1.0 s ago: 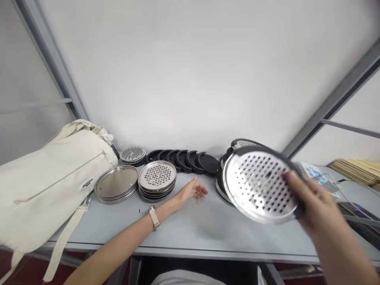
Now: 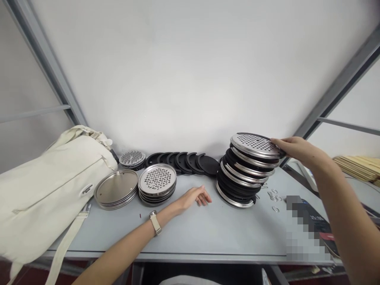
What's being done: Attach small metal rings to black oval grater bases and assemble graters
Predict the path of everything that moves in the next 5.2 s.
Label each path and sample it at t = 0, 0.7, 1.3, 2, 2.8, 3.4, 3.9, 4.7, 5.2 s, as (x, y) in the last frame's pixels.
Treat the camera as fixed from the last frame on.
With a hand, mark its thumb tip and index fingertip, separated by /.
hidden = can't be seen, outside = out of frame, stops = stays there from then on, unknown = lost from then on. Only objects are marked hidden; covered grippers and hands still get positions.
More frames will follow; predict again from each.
small perforated steel disc: (132, 158) (132, 158) (132, 158) (133, 158) (126, 178) (209, 207) (209, 207) (230, 204) (215, 212)
round solid steel tray: (116, 186) (116, 186) (116, 186) (116, 186) (116, 186) (116, 186) (116, 185) (167, 187) (203, 217)
left hand: (205, 185)/(210, 202) (206, 187)/(209, 201) (136, 156)/(136, 157) (128, 161)/(129, 163) (127, 190)/(126, 190) (200, 217)/(207, 220) (130, 194)/(126, 190) (167, 221)/(170, 216) (199, 238)/(202, 237)

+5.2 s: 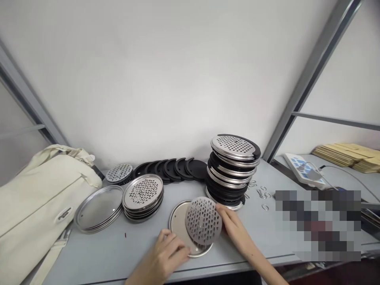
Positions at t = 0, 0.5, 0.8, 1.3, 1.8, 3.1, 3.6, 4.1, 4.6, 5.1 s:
small perforated steel disc: (204, 221) (193, 228) (190, 229) (190, 227) (190, 225) (191, 219) (191, 221) stops
left hand: (186, 253)/(190, 251) (169, 225)/(174, 225) (169, 224)/(173, 225) (178, 237)/(178, 230) (177, 236)/(183, 234) (175, 235)/(183, 223) (177, 239)/(186, 228) (176, 239)/(179, 214) (178, 243)/(177, 229) (178, 241)/(177, 228)
right hand: (217, 205)/(212, 213) (210, 211)/(214, 224) (208, 214)/(209, 225) (210, 214)/(207, 220) (208, 215)/(205, 216) (202, 229)/(200, 216) (202, 226)/(204, 208) (203, 224)/(203, 211) (178, 205)/(179, 210) (178, 204)/(180, 211)

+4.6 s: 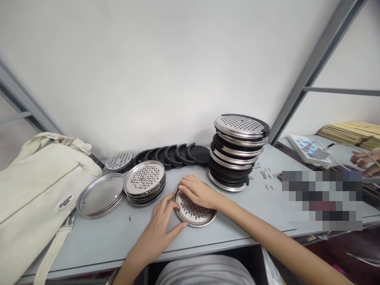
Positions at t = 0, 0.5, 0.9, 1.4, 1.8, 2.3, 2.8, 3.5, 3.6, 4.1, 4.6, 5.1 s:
small perforated steel disc: (195, 204) (196, 205) (199, 209) (199, 209) (200, 208) (202, 206) (204, 206) (206, 206) (204, 206) (198, 203) (198, 202) (202, 209)
round solid steel tray: (196, 204) (197, 205) (200, 209) (200, 209) (200, 208) (202, 206) (204, 206) (205, 206) (202, 206) (197, 205) (198, 203) (201, 209)
left hand: (183, 223)/(181, 211) (182, 222)/(181, 210) (184, 224)/(182, 212) (184, 224)/(183, 214) (180, 210)/(183, 209) (184, 203)/(185, 202) (184, 202)/(186, 203) (190, 198)/(191, 200) (186, 197)/(187, 199) (179, 197)/(183, 201) (181, 195)/(186, 197) (183, 200)/(186, 196)
right hand: (181, 188)/(182, 193) (180, 187)/(183, 194) (182, 187)/(186, 191) (184, 187)/(189, 190) (184, 186)/(192, 193) (185, 178)/(189, 190) (187, 181)/(189, 186) (193, 170)/(192, 182) (198, 174)/(194, 179) (201, 224)/(208, 184) (202, 224)/(203, 188) (191, 192)/(188, 194)

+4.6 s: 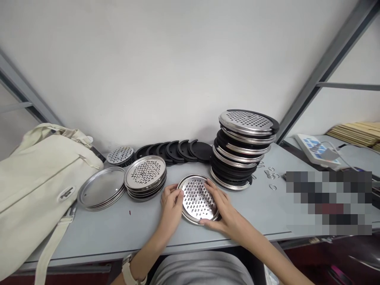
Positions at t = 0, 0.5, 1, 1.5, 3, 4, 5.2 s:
small perforated steel disc: (199, 199) (203, 206) (202, 205) (202, 205) (203, 205) (205, 204) (207, 203)
round solid steel tray: (198, 200) (202, 206) (202, 206) (202, 206) (204, 205) (205, 205) (207, 203)
left hand: (182, 191)/(186, 194) (184, 196)/(187, 193) (208, 237)/(188, 186) (205, 234)/(183, 183) (205, 231)/(186, 183) (205, 231)/(192, 191) (207, 231)/(193, 194)
right hand: (202, 221)/(205, 185) (192, 189)/(189, 191) (192, 188)/(190, 193) (192, 186)/(194, 195) (196, 187)/(191, 189) (193, 183)/(194, 189) (221, 210)/(215, 184)

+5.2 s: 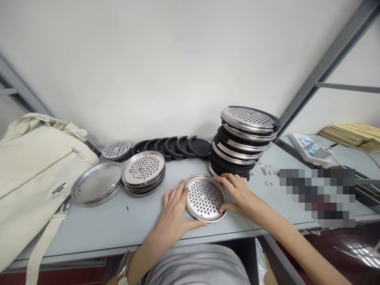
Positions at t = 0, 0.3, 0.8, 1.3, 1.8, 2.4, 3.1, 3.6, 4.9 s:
small perforated steel disc: (206, 198) (205, 197) (205, 197) (208, 198) (200, 201) stops
round solid steel tray: (206, 199) (206, 198) (206, 198) (207, 199) (199, 202) stops
left hand: (205, 225)/(192, 190) (204, 225)/(192, 190) (203, 223)/(191, 189) (204, 224)/(193, 189) (210, 236)/(190, 185) (209, 235)/(191, 184) stops
right hand: (219, 205)/(214, 180) (218, 205)/(212, 183) (219, 203)/(216, 185) (216, 203)/(213, 185) (206, 204)/(205, 191) (197, 193)/(193, 185) stops

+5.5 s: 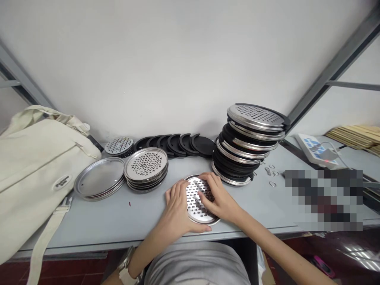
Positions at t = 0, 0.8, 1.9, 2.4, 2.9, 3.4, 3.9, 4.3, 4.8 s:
small perforated steel disc: (201, 199) (203, 200) (203, 200) (204, 198) (202, 198) (200, 199) (201, 198) (201, 196) (192, 190)
left hand: (208, 231)/(192, 184) (207, 232)/(191, 183) (208, 230)/(191, 186) (210, 226)/(192, 184) (198, 202)/(191, 187) (194, 216)/(187, 197) (189, 212)/(188, 191) (190, 203)/(189, 189) (178, 187)/(177, 181)
right hand: (201, 193)/(197, 182) (205, 180)/(201, 181) (207, 178)/(206, 185) (216, 175)/(209, 178) (218, 202)/(216, 192) (226, 198)/(216, 185) stops

